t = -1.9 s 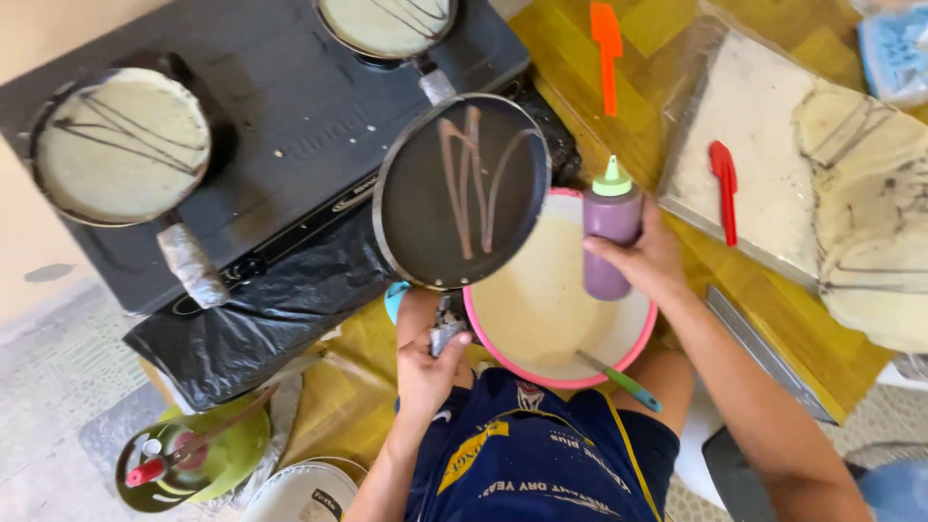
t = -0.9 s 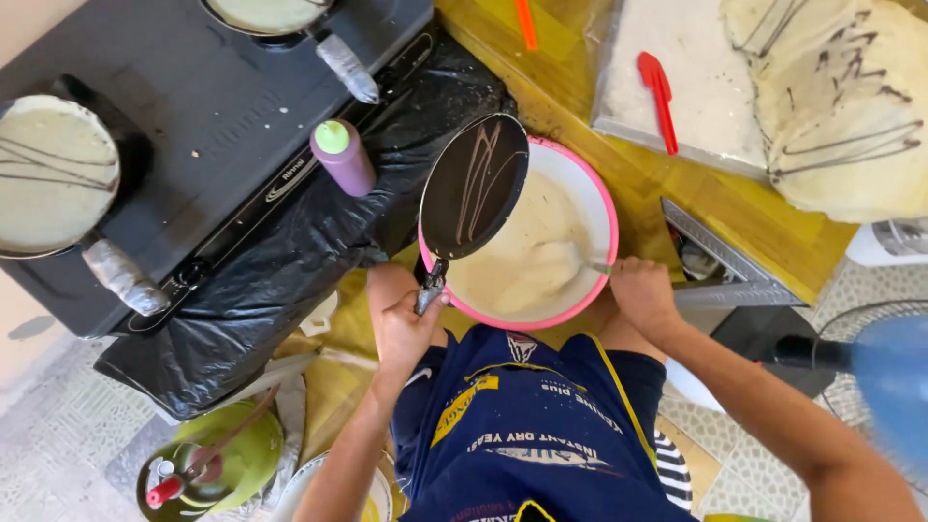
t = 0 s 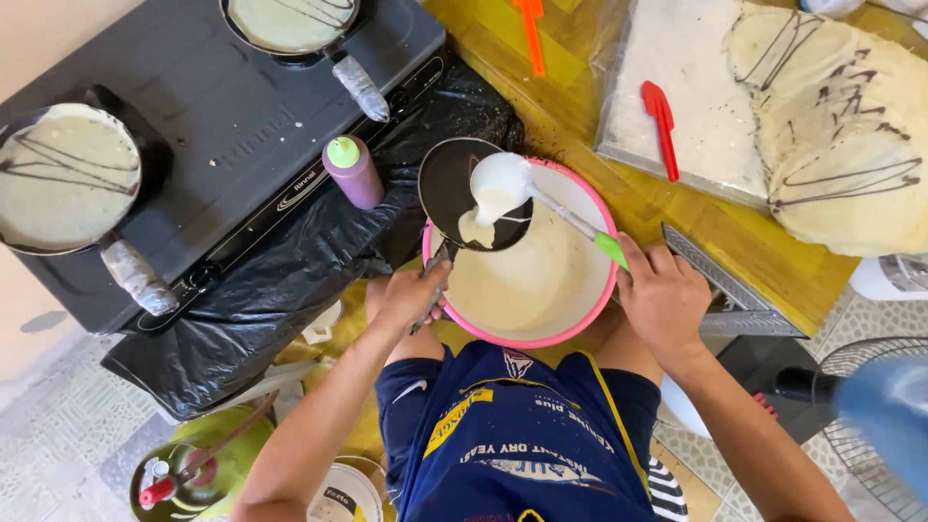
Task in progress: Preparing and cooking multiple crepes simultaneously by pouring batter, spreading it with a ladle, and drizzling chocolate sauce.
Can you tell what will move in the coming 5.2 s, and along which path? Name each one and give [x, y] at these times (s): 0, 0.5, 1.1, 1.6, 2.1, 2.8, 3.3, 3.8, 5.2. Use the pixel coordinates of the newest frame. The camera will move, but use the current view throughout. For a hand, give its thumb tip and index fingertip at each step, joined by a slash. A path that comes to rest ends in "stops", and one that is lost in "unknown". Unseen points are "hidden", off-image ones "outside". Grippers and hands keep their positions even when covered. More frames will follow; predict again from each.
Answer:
small black frying pan with wrapped handle: [473, 194] [469, 188] [544, 234] [569, 223] [542, 236] [524, 226] [489, 222] outside [302, 9]
small black frying pan with wrapped handle: [291, 19] [291, 19] [291, 19] [291, 19] [291, 19] [291, 19] outside outside outside
metal ladle with green handle: [566, 216] [557, 204] [583, 233] [607, 217] [584, 291] [569, 317] [582, 321] stops
left hand: [448, 266]/[445, 292] [475, 292]/[485, 310] [507, 283]/[497, 306] [513, 314]/[509, 331] [449, 297]/[435, 291] [452, 295]/[442, 304] [467, 304]/[450, 321] [356, 66]/[373, 84] [559, 227]/[539, 201]
right hand: [631, 263]/[621, 240] [635, 259]/[619, 233] [633, 283]/[642, 258] [658, 278]/[668, 249] [621, 317]/[620, 302] [583, 328]/[580, 304] [336, 67]/[345, 86] [626, 59]/[581, 60] [686, 114]/[666, 129]

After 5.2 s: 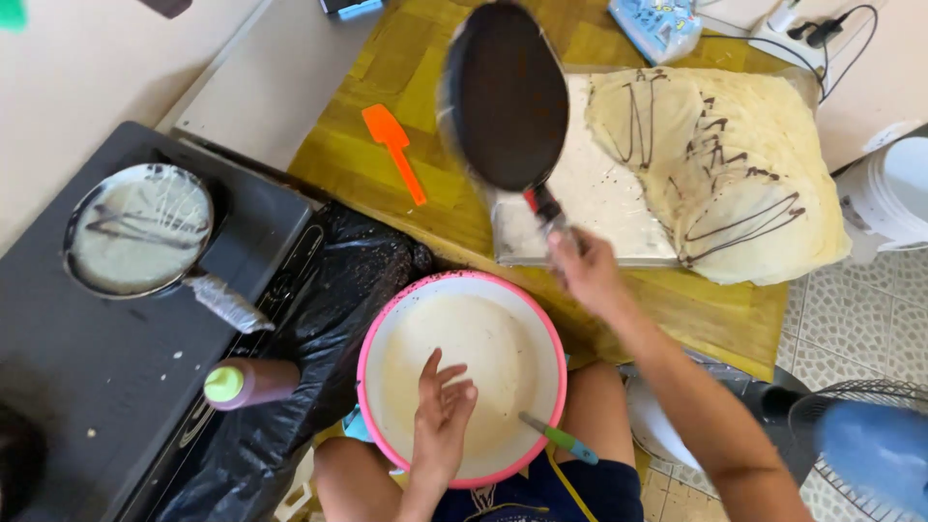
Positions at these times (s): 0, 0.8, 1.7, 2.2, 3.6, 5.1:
small black frying pan with wrapped handle: [505, 96] [167, 509] [477, 399] [128, 478] [419, 364] [494, 375]
chocolate sauce squeeze bottle with green cap: [252, 383] [268, 374] [597, 479] [274, 369] [266, 373] [266, 373]
metal ladle with green handle: [548, 432] [548, 432] [548, 432] hidden [518, 415] [533, 378]
left hand: [468, 393]/[445, 360] outside [458, 513]/outside outside [395, 464]/[394, 487] [472, 474]/[467, 492]
right hand: [557, 237]/[546, 248] [256, 399]/[269, 332] [557, 496]/[570, 422] [270, 404]/[285, 343] [611, 430]/[593, 404] [602, 422]/[599, 389]

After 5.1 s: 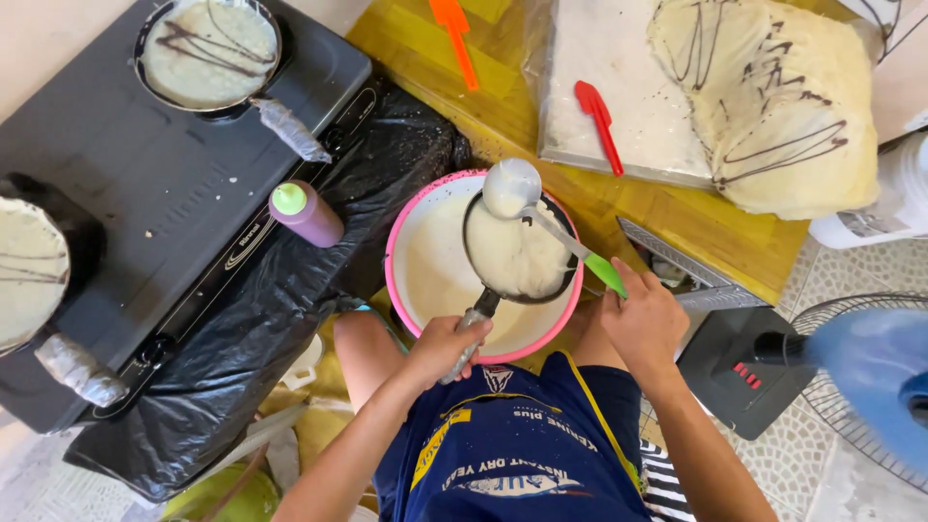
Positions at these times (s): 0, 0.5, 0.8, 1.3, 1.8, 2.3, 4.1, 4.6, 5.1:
small black frying pan with wrapped handle: [521, 244] [532, 242] [515, 237] [461, 245] [451, 238] [471, 250] [34, 260] stops
small black frying pan with wrapped handle: [22, 276] [22, 276] [22, 276] [22, 276] [22, 276] [22, 276] [752, 76] [738, 22] outside
metal ladle with green handle: [563, 236] [588, 224] [579, 236] [568, 272] [534, 329] [525, 336] [550, 334] stops
left hand: [489, 322]/[480, 341] [490, 343]/[488, 361] [477, 338]/[477, 358] [426, 343]/[403, 348] [424, 346]/[405, 351] [399, 344]/[400, 344] unknown
right hand: [615, 292]/[618, 263] [642, 291]/[644, 262] [642, 296]/[643, 271] [613, 306]/[614, 288] [568, 349]/[559, 340] [523, 353]/[525, 323] [722, 209]/[716, 194] [759, 105]/[774, 75] [607, 123]/[602, 133]

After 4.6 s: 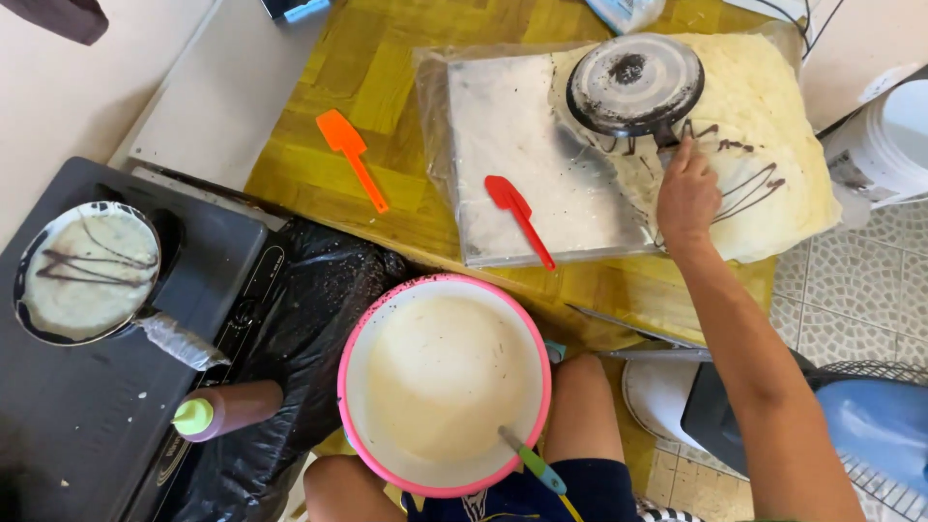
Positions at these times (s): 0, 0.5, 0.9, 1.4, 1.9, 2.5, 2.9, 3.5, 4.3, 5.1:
small black frying pan with wrapped handle: [635, 84] [428, 116] [111, 506] outside [458, 430] [346, 402] outside [388, 409] [397, 382] [363, 362]
chocolate sauce squeeze bottle with green cap: [229, 409] [229, 409] [229, 409] [280, 403] [512, 419] [462, 389] [215, 415] [220, 424] stops
metal ladle with green handle: [526, 455] [526, 455] [526, 455] [526, 455] [526, 455] [526, 455] [527, 440] [527, 419] [490, 443] [421, 446]
right hand: [684, 166]/[689, 135] [512, 251]/[514, 252] [291, 502]/[326, 504] [282, 413]/[281, 365] [502, 457]/[517, 400] [435, 405]/[463, 340] [220, 440]/[219, 382] [560, 412]/[563, 410] [582, 448]/[573, 419] [547, 447]/[519, 431]

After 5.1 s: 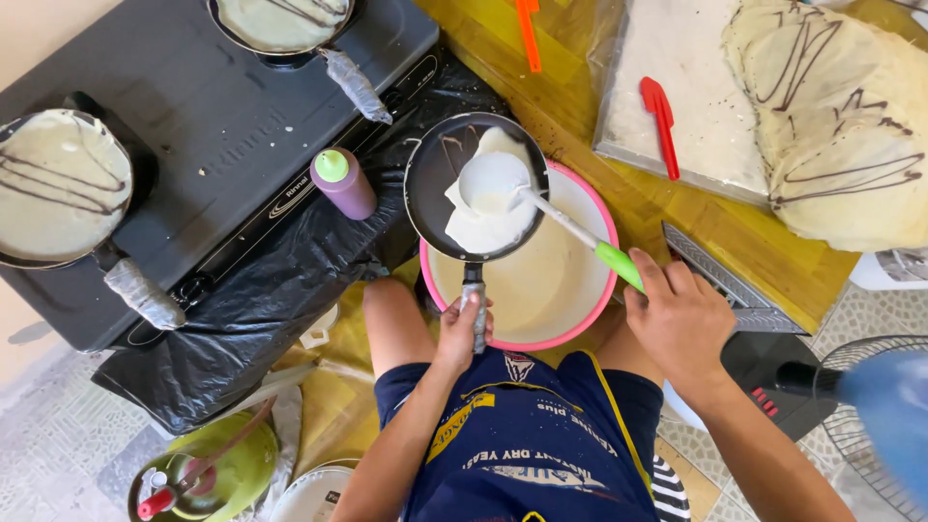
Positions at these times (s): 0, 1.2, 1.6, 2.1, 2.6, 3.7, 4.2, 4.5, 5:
small black frying pan with wrapped handle: [476, 187] [562, 216] [569, 227] [529, 214] [550, 222] [512, 211] [562, 240] [565, 247] [516, 218]
metal ladle with green handle: [567, 223] [633, 235] [625, 228] [604, 255] [543, 271] [564, 309] [550, 330] [563, 344] [563, 344]
left hand: [476, 292]/[488, 304] [494, 319]/[491, 334] [501, 324]/[498, 341] [478, 308]/[475, 325] [489, 318]/[486, 335] [435, 320]/[413, 309] [441, 319]/[418, 306] [443, 320]/[425, 308] [434, 325]/[414, 315]
right hand: [645, 282]/[635, 254] [676, 312]/[689, 288] [664, 304]/[677, 278] [638, 320]/[656, 303] [588, 338]/[586, 325] [597, 349]/[592, 324] [573, 348]/[572, 329] [622, 225]/[612, 211] [658, 268]/[653, 264]

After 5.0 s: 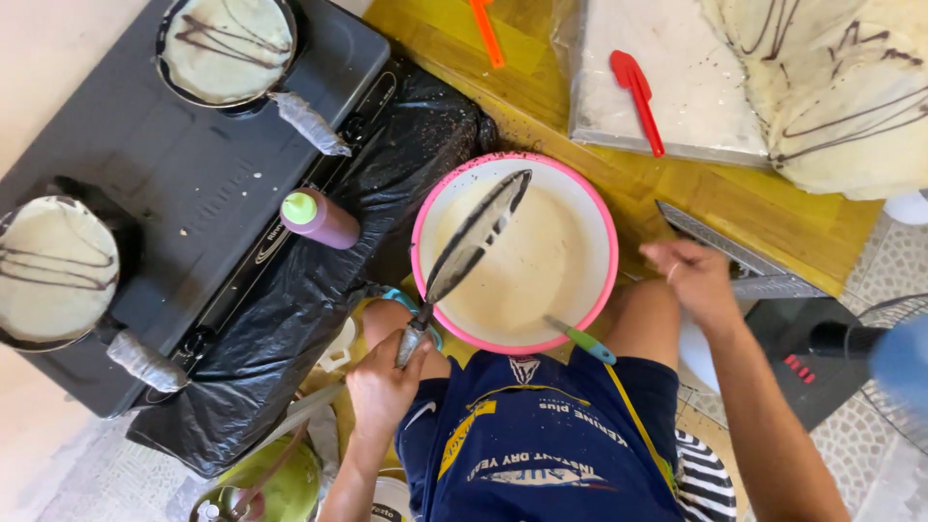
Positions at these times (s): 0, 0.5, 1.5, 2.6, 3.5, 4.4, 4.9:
small black frying pan with wrapped handle: [226, 48] [226, 48] [226, 48] [866, 13] outside [395, 281] [544, 253]
small black frying pan with wrapped handle: [477, 236] [471, 240] [433, 286] [235, 40] [244, 64] stops
chocolate sauce squeeze bottle with green cap: [320, 219] [320, 219] [320, 219] [320, 219] [320, 219] [486, 287] [656, 275]
left hand: [426, 346]/[406, 338] [439, 356]/[442, 367] [429, 368]/[420, 393] [270, 115]/[319, 110] [558, 216]/[540, 190] [407, 391]/[407, 415] [512, 351]/[509, 369]
right hand: [654, 251]/[649, 247] [694, 354]/[707, 345] [296, 105]/[317, 87] [808, 187]/[797, 169] [693, 105]/[682, 129] [455, 309]/[461, 247] [616, 304]/[638, 254]

